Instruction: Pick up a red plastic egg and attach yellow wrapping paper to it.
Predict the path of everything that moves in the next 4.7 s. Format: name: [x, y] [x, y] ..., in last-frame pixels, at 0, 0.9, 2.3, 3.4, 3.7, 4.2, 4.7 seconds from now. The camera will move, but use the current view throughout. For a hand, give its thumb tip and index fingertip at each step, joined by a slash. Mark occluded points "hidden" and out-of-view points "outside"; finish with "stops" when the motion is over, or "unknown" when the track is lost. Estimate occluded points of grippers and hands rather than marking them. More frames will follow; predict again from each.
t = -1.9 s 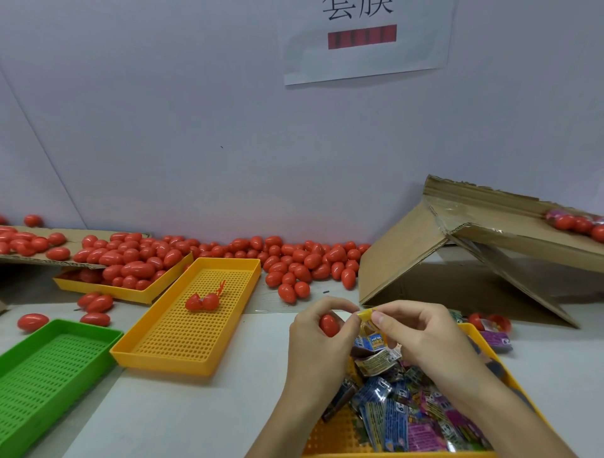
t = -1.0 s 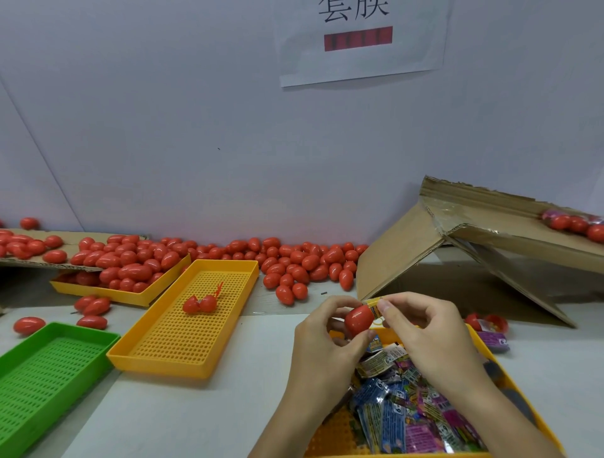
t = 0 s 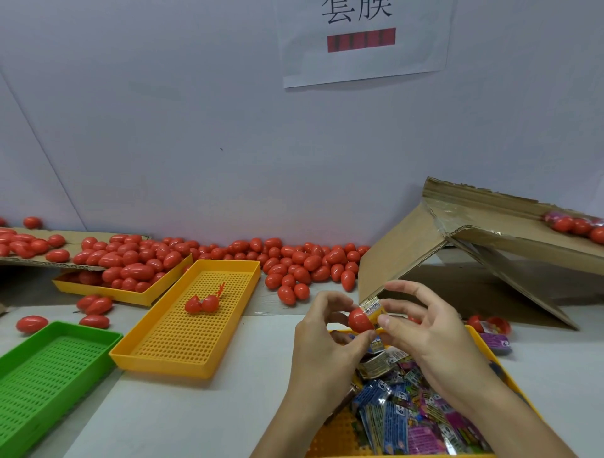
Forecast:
left hand: [379, 331]/[359, 306] [373, 320]/[361, 302] [377, 329]/[362, 302] [372, 318]/[368, 301] [372, 316]/[369, 295] [358, 302]/[368, 301] [376, 311]/[377, 306]
right hand: [377, 317]/[382, 285] [379, 316]/[381, 288] [382, 311]/[379, 302] [372, 315]/[375, 294] [377, 315]/[376, 293] [352, 335]/[361, 300] [357, 340]/[358, 305]

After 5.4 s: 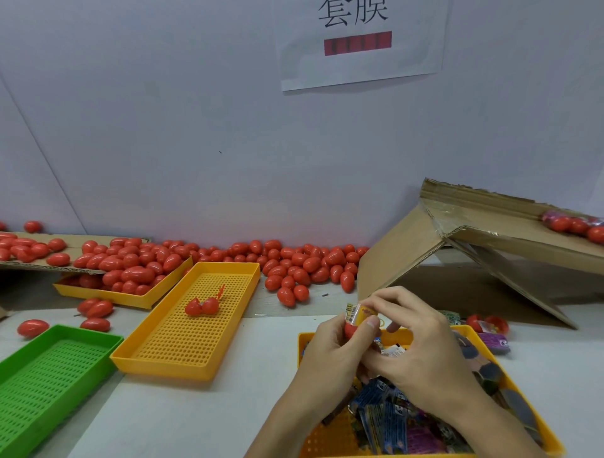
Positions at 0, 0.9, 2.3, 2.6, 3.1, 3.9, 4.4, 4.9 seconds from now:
red plastic egg: [357, 325] [364, 313] [360, 311] [337, 301] [340, 289] hidden hidden hidden
yellow printed wrapper sleeve: [359, 315] [361, 313] [361, 309] [337, 301] [340, 285] hidden hidden hidden
red plastic egg: [301, 294] [301, 294] [301, 294] [301, 294] [302, 286] [302, 278] [315, 275] [332, 303]
left hand: [380, 317]/[383, 337] [368, 309]/[384, 316] [351, 301]/[370, 310] [339, 298]/[334, 295] [348, 277]/[343, 282] [302, 280]/[305, 273] [313, 265]/[315, 264] [331, 291]/[336, 289]
right hand: [355, 345]/[352, 308] [355, 333]/[358, 304] [356, 325]/[353, 290] [362, 322]/[359, 284] [364, 319]/[360, 284] [371, 327]/[354, 321] [371, 344]/[374, 352] [354, 353]/[362, 364]

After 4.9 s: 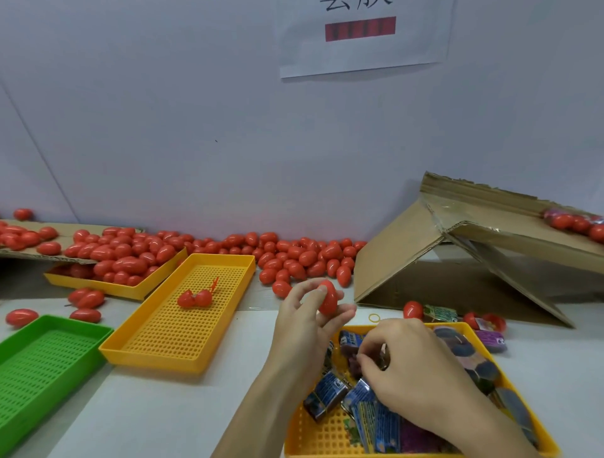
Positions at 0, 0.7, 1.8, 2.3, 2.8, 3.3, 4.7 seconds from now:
red plastic egg: [327, 297] [325, 305] [328, 319] [333, 320] [327, 317] [329, 320] [336, 329]
yellow printed wrapper sleeve: hidden hidden [365, 305] [372, 309] [362, 307] [365, 313] [372, 329]
left hand: [326, 286]/[331, 283] [325, 292]/[329, 290] [370, 314]/[362, 323] [373, 315]/[367, 310] [350, 304]/[360, 300] [355, 309]/[364, 304] [365, 333]/[370, 341]
right hand: [349, 349]/[356, 360] [351, 361]/[353, 366] [377, 299]/[364, 301] [372, 316]/[368, 295] [358, 316]/[362, 294] [369, 306]/[362, 295] [370, 303]/[353, 296]

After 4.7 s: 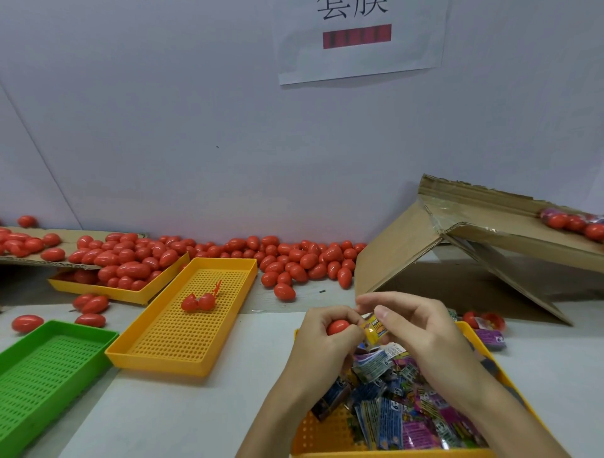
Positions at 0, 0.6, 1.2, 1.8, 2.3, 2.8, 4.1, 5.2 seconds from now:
red plastic egg: [339, 329] [335, 326] [341, 332] [340, 332] [334, 326] [357, 309] [361, 315] [363, 320]
yellow printed wrapper sleeve: [374, 329] [370, 331] [381, 339] [377, 341] [384, 338] [384, 298] [375, 303] [376, 310]
left hand: [367, 333]/[372, 340] [363, 331]/[367, 338] [369, 340]/[373, 348] [370, 339]/[375, 346] [362, 324]/[372, 317] [360, 311]/[359, 289] [364, 311]/[362, 300] [370, 320]/[362, 301]
right hand: [371, 303]/[355, 297] [384, 302]/[372, 343] [377, 326]/[373, 350] [369, 331]/[365, 356] [368, 317]/[373, 351] [394, 287]/[382, 312] [380, 307]/[369, 293] [377, 316]/[366, 295]

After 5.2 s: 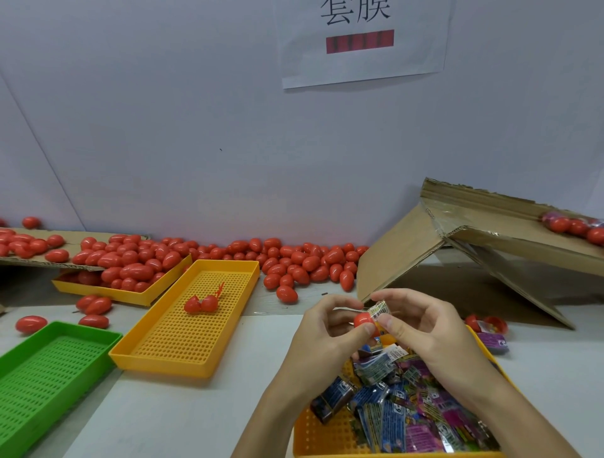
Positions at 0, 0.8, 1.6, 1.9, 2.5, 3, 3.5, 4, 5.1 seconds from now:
red plastic egg: [366, 323] [363, 318] [372, 315] [369, 315] [369, 310] [364, 318] [361, 327] [361, 325] [364, 313]
yellow printed wrapper sleeve: [379, 313] [367, 310] [376, 306] [371, 306] [366, 302] [359, 309] [355, 320] [355, 312] [363, 313]
left hand: [373, 322]/[365, 304] [361, 301]/[368, 298] [359, 299]/[366, 304] [359, 298]/[373, 299] [370, 299]/[376, 300] [370, 303]/[386, 314] [377, 311]/[389, 340] [372, 298]/[387, 331] [383, 308]/[383, 309]
right hand: [380, 319]/[369, 298] [368, 329]/[369, 296] [361, 330]/[371, 301] [357, 331]/[365, 302] [360, 326]/[366, 298] [356, 332]/[354, 299] [359, 347]/[351, 312] [356, 340]/[350, 297] [359, 335]/[362, 303]

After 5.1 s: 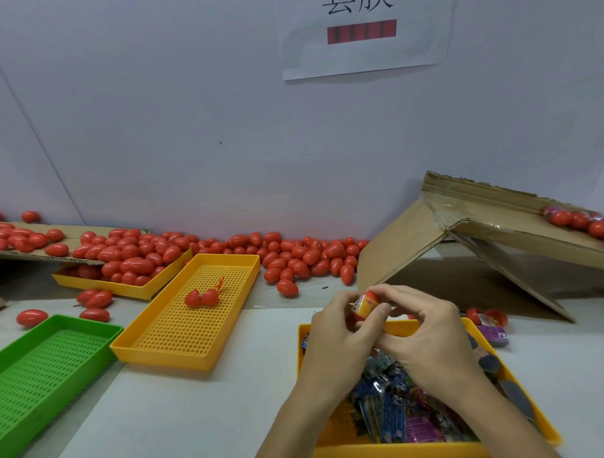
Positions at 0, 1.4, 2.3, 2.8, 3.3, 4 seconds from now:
left hand: [384, 300]/[384, 302] [376, 298]/[387, 315] [362, 294]/[383, 301] [365, 297]/[368, 299] [356, 297]/[388, 305] [408, 210]/[390, 216]
right hand: [360, 328]/[363, 296] [364, 326]/[363, 288] [369, 325]/[367, 282] [372, 315]/[365, 280] [362, 321]/[364, 282] [384, 296]/[375, 283]

